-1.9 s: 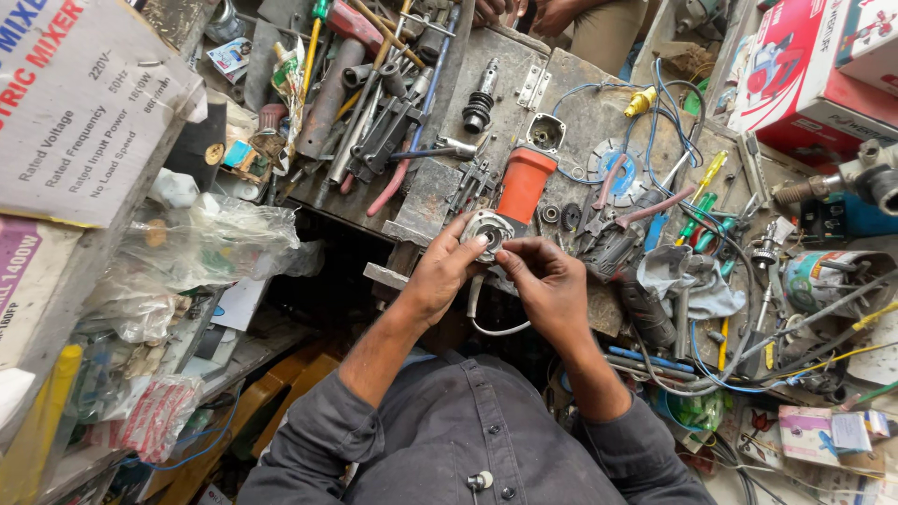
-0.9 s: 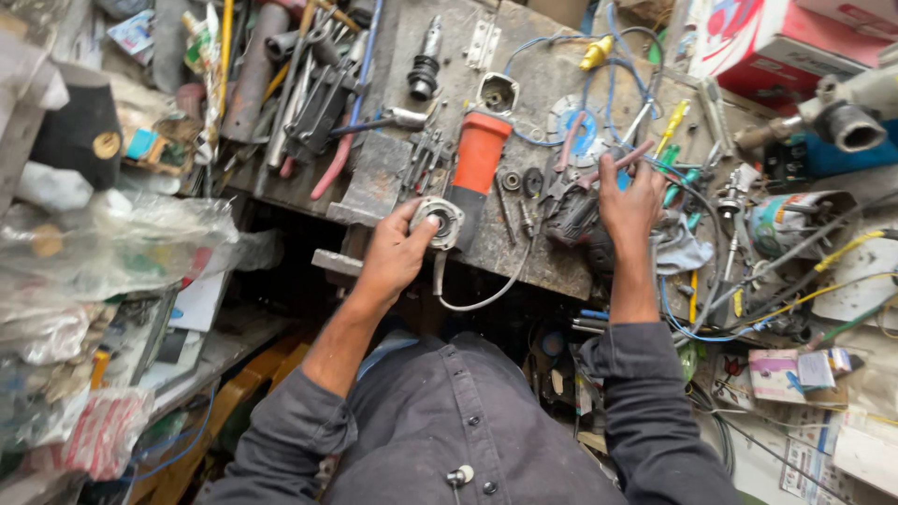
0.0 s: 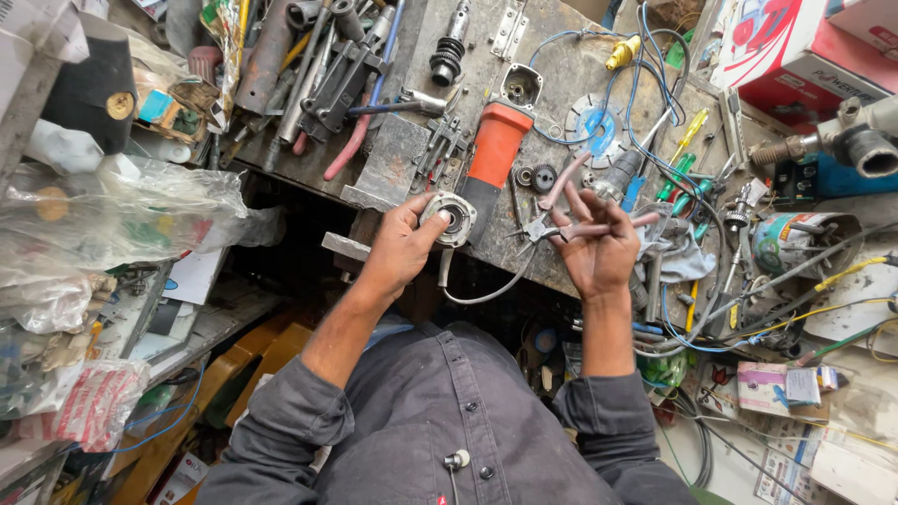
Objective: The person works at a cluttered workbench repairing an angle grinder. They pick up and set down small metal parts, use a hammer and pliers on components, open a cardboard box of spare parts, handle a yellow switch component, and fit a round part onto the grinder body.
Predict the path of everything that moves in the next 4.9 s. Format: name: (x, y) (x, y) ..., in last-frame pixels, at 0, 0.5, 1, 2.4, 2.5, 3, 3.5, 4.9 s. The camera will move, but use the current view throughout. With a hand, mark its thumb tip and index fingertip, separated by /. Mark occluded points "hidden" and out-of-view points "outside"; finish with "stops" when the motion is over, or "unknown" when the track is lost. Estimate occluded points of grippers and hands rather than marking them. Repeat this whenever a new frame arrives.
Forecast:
round silver bearing housing cover: (449, 219) (470, 238) (484, 247) (495, 256) (495, 254) (500, 255) (497, 248) (477, 251)
pink-handled circlip pliers: (572, 217) (620, 253) (577, 274) (567, 294) (570, 295) (567, 298) (575, 276) (665, 232)
left hand: (448, 214)/(460, 204) (470, 234)/(474, 221) (485, 243)/(487, 228) (496, 250)/(497, 232) (497, 249)/(498, 231) (499, 250)/(501, 227) (488, 238)/(502, 221) (486, 282)/(484, 214)
right hand: (611, 203)/(583, 193) (637, 281)/(648, 186) (588, 298)/(621, 237) (574, 313)/(604, 269) (578, 311)/(605, 270) (574, 304)/(598, 275) (575, 304)/(624, 224) (474, 242)/(470, 226)

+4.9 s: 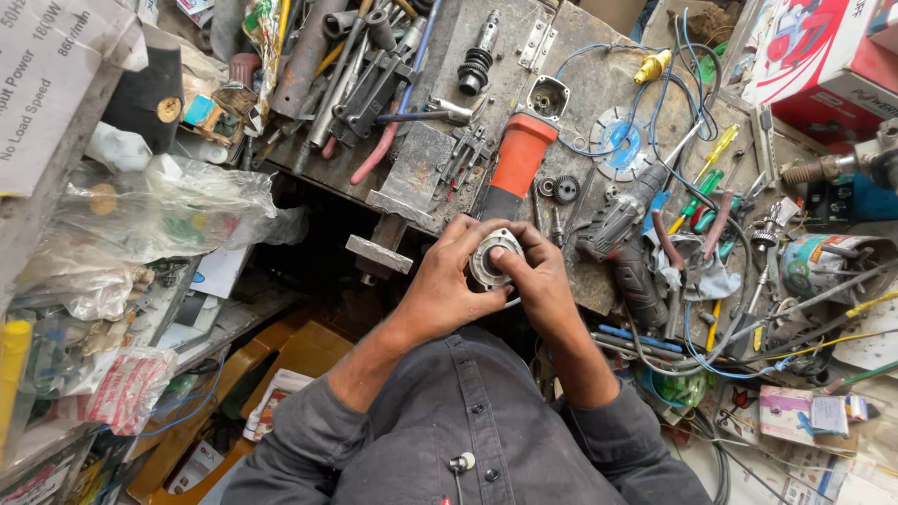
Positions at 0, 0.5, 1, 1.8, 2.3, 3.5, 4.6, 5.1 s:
round silver bearing housing cover: (497, 261) (498, 266) (438, 170) (427, 174) stops
crumpled green and white grease pouch: (255, 41) (255, 41) (255, 41) (255, 41) outside (486, 249) (476, 261) (406, 165)
left hand: (505, 292)/(506, 224) (508, 296)/(507, 226) (450, 189)/(426, 150) (336, 32)/(324, 13) (316, 47)/outside (479, 258)/(472, 232) (460, 259)/(452, 256) (413, 156)/(400, 141)
right hand: (494, 252)/(491, 235) (496, 255)/(493, 245) (539, 251)/(541, 232) (567, 270)/(569, 255) (570, 269)/(573, 256) (483, 262)/(478, 247) (540, 263)/(502, 220) (551, 269)/(526, 228)

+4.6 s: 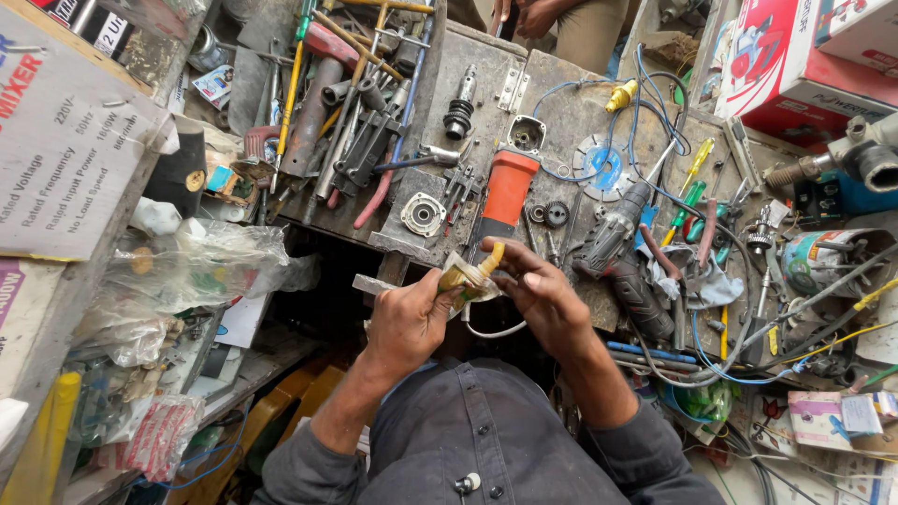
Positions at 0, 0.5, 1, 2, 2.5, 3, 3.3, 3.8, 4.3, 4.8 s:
round silver bearing housing cover: (422, 213) (422, 213) (422, 213) (472, 264) (468, 266) (464, 256) (465, 260) (461, 259) (465, 261) (458, 269)
crumpled green and white grease pouch: (463, 283) (393, 205) (332, 107) (338, 119) stops
left hand: (455, 285)/(448, 283) (405, 198)/(393, 186) (365, 134)/(349, 93) (477, 292)/(475, 238) (477, 293)/(469, 239) (472, 278)/(460, 227) (478, 278)/(465, 228) (475, 279)/(457, 226) (482, 279)/(458, 234) (432, 264)/(473, 250)
right hand: (529, 282)/(492, 247) (544, 288)/(516, 252) (533, 290)/(514, 259) (504, 279)/(483, 244) (500, 293)/(482, 263) (507, 291)/(477, 252) (500, 292)/(471, 253) (504, 298)/(473, 267) (519, 285)/(499, 245) (513, 301)/(490, 254)

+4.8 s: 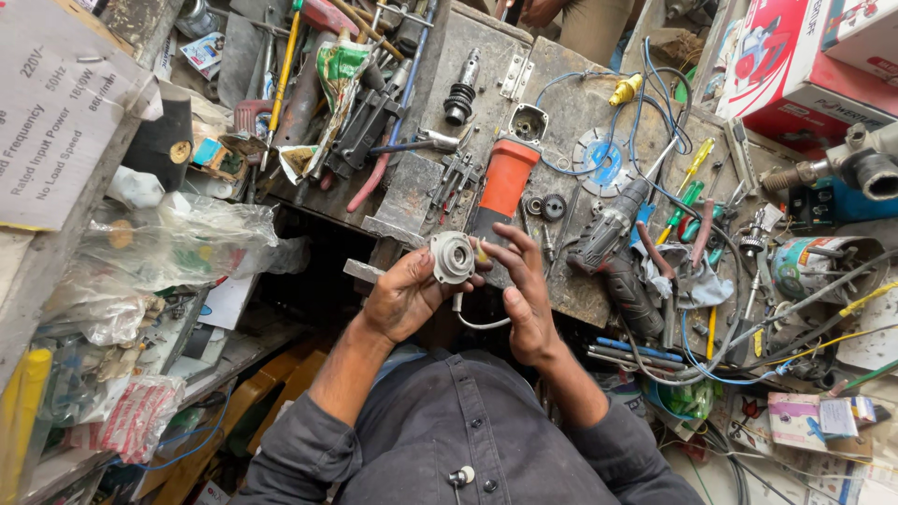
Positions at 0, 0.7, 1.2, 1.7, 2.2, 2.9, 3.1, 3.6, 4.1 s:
round silver bearing housing cover: (453, 258) (459, 261) (461, 263) (463, 269) (455, 281) (458, 283) (460, 272) (427, 245) (449, 264)
left hand: (427, 252)/(469, 240) (445, 267)/(470, 244) (449, 269)/(470, 244) (457, 289)/(457, 237) (428, 261)/(471, 273) (439, 261)/(479, 276) (448, 272)/(468, 249) (417, 252)/(429, 218) (433, 271)/(456, 238)
right hand: (509, 293)/(486, 245) (523, 292)/(482, 274) (543, 309)/(477, 253) (577, 250)/(468, 258) (501, 356)/(478, 265) (491, 373)/(473, 284) (497, 356)/(480, 273) (547, 250)/(558, 238) (546, 251)/(560, 242)

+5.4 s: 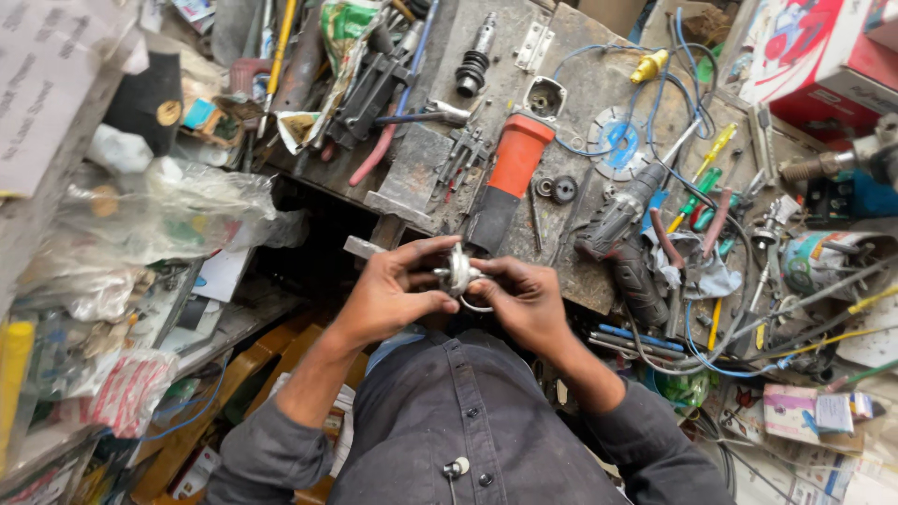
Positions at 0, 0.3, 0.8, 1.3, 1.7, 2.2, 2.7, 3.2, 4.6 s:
round silver bearing housing cover: (459, 272) (445, 272) (347, 244) (337, 229) (356, 218) (352, 218) (350, 220) (351, 213) (349, 210)
short steel spindle shaft: (460, 272) (455, 273) (354, 254) (310, 245) (328, 235) (328, 233) (332, 230) (329, 221) (331, 215)
long steel drill bit: (535, 220) (535, 220) (531, 205) (456, 254) (373, 308) (370, 303) (387, 290) (388, 310) (400, 285)
sliding steel vise jaw: (368, 250) (368, 250) (368, 250) (368, 250) (368, 250) (374, 265) (386, 255) (367, 261) (393, 250)
left hand: (449, 307)/(459, 241) (443, 305)/(447, 239) (361, 278)/(331, 215) (350, 259)/(337, 201) (367, 249)/(362, 192) (355, 249)/(355, 195) (350, 248)/(358, 189) (362, 239)/(362, 193) (358, 240)/(359, 194)
right hand: (475, 283)/(471, 266) (467, 289)/(460, 268) (534, 215)/(543, 200) (517, 299)/(520, 289) (409, 313)/(415, 301) (396, 302)/(409, 304) (385, 279)/(399, 276) (389, 302)/(360, 326) (419, 293)/(409, 277)

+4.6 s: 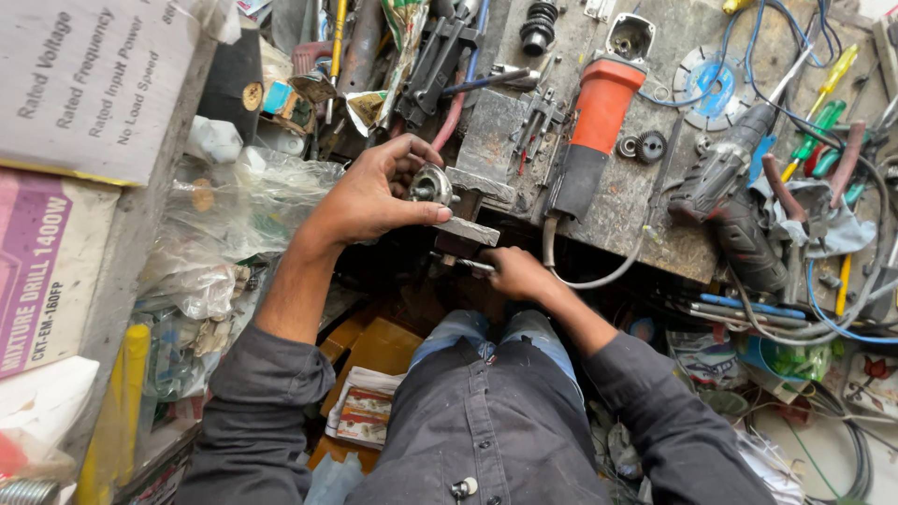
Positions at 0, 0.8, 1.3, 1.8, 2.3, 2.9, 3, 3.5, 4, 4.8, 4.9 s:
round silver bearing housing cover: (429, 187) (442, 177) (449, 178) (444, 183) (450, 181) (447, 176) (447, 178) stops
short steel spindle shaft: (425, 187) (439, 179) (447, 179) (441, 184) (448, 184) (444, 178) (444, 181) stops
long steel drill bit: (477, 267) (486, 272) (434, 259) (383, 246) (485, 270) (391, 235) (387, 237) (484, 266) (392, 236) (417, 238) (421, 238)
sliding steel vise jaw: (467, 230) (462, 225) (453, 224) (454, 226) (459, 228) (454, 219) (458, 220) (461, 225) (457, 221) stops
left hand: (442, 218)/(438, 168) (460, 208)/(445, 161) (471, 207)/(459, 154) (458, 212)/(450, 170) (474, 208)/(461, 161) (464, 204)/(456, 162) (468, 206)/(457, 160) (468, 209)/(457, 164) (457, 213)/(454, 168) (464, 209)/(451, 166) (467, 209)/(449, 166)
right hand: (491, 275)/(478, 259) (486, 278)/(468, 300) (414, 231)/(408, 224) (389, 236)/(354, 247) (472, 277)/(461, 284) (391, 214)/(357, 225) (393, 226)/(359, 240) (473, 274)/(468, 284) (381, 213)/(346, 231) (410, 220)/(401, 224) (389, 206)/(366, 219)

